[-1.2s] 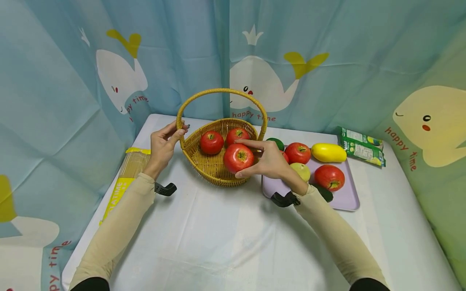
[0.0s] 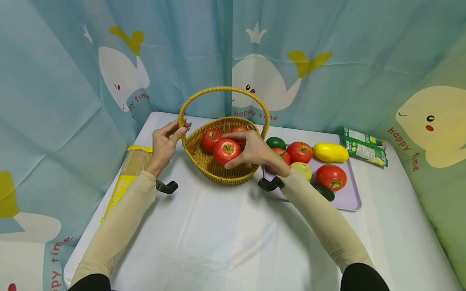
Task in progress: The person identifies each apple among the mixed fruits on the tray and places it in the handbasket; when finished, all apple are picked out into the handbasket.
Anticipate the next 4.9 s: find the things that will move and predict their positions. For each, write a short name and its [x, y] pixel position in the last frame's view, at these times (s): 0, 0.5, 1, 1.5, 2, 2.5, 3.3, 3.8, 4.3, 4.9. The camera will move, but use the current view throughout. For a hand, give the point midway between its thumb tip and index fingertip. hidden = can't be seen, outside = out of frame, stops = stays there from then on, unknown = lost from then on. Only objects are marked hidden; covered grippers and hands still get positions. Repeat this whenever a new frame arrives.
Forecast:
red apple: [226, 153] [222, 153] [221, 155] [219, 158] [217, 161] stops
right hand: [232, 152] [229, 153] [227, 155] [226, 157] [224, 161] [223, 164] [227, 161] [230, 160] [253, 163] [297, 165]

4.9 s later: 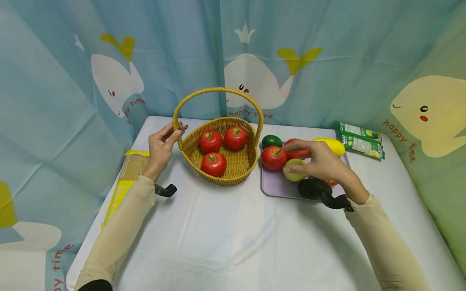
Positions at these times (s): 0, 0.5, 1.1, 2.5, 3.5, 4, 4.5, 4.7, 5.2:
red apple: [331, 181] [331, 181] [331, 181] [328, 170] [330, 160] [328, 154] [319, 150] [313, 149] [295, 149]
right hand: [293, 162] [323, 164] [340, 176] [337, 171] [341, 160] [340, 152] [333, 148] [327, 148] [310, 147]

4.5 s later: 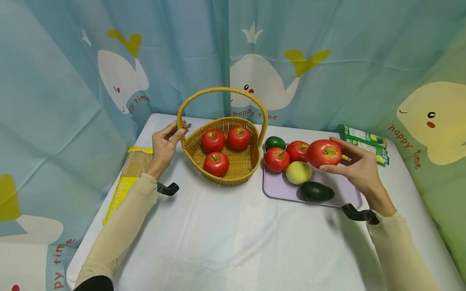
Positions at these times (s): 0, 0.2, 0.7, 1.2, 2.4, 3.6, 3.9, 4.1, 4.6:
red apple: [324, 154] [318, 153] [300, 152] [285, 152] [260, 154] [244, 155] [242, 157] [241, 159] [239, 162]
right hand: [337, 152] [331, 151] [314, 150] [297, 149] [270, 151] [251, 153] [250, 155] [249, 156] [247, 160]

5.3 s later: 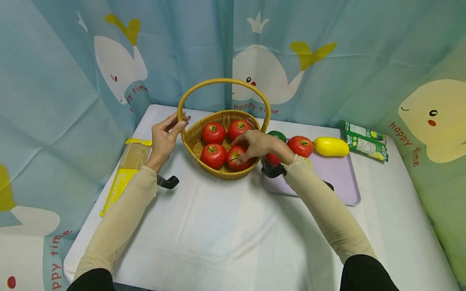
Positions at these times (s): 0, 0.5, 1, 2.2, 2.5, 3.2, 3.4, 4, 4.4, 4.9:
red apple: [273, 159] [273, 159] [273, 159] [273, 159] [273, 159] [273, 159] [273, 159] [284, 155] stops
right hand: [243, 154] [244, 155] [246, 156] [276, 146] [284, 148] [284, 154] stops

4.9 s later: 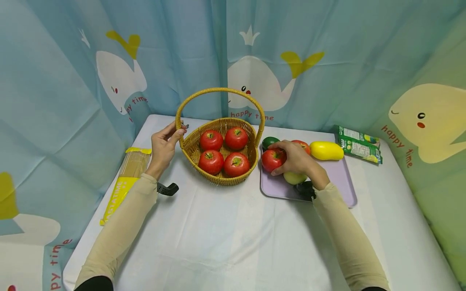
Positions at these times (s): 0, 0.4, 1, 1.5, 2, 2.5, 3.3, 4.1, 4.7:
red apple: [274, 159] [274, 158] [277, 151] [281, 146] [281, 146] [277, 146] [259, 147] [241, 148] [229, 146]
right hand: [279, 160] [280, 159] [284, 151] [286, 145] [286, 146] [283, 145] [267, 148] [246, 148] [235, 145]

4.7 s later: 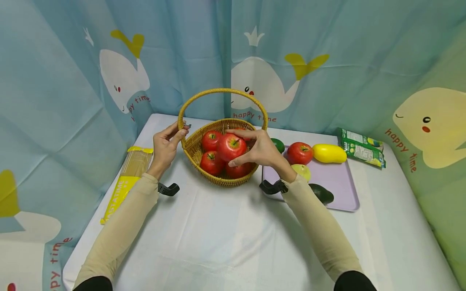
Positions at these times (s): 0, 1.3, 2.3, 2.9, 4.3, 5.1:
red apple: [232, 148] [208, 141] [197, 143] stops
right hand: [237, 147] [213, 139] [203, 140] [203, 143] [253, 152] [296, 148]

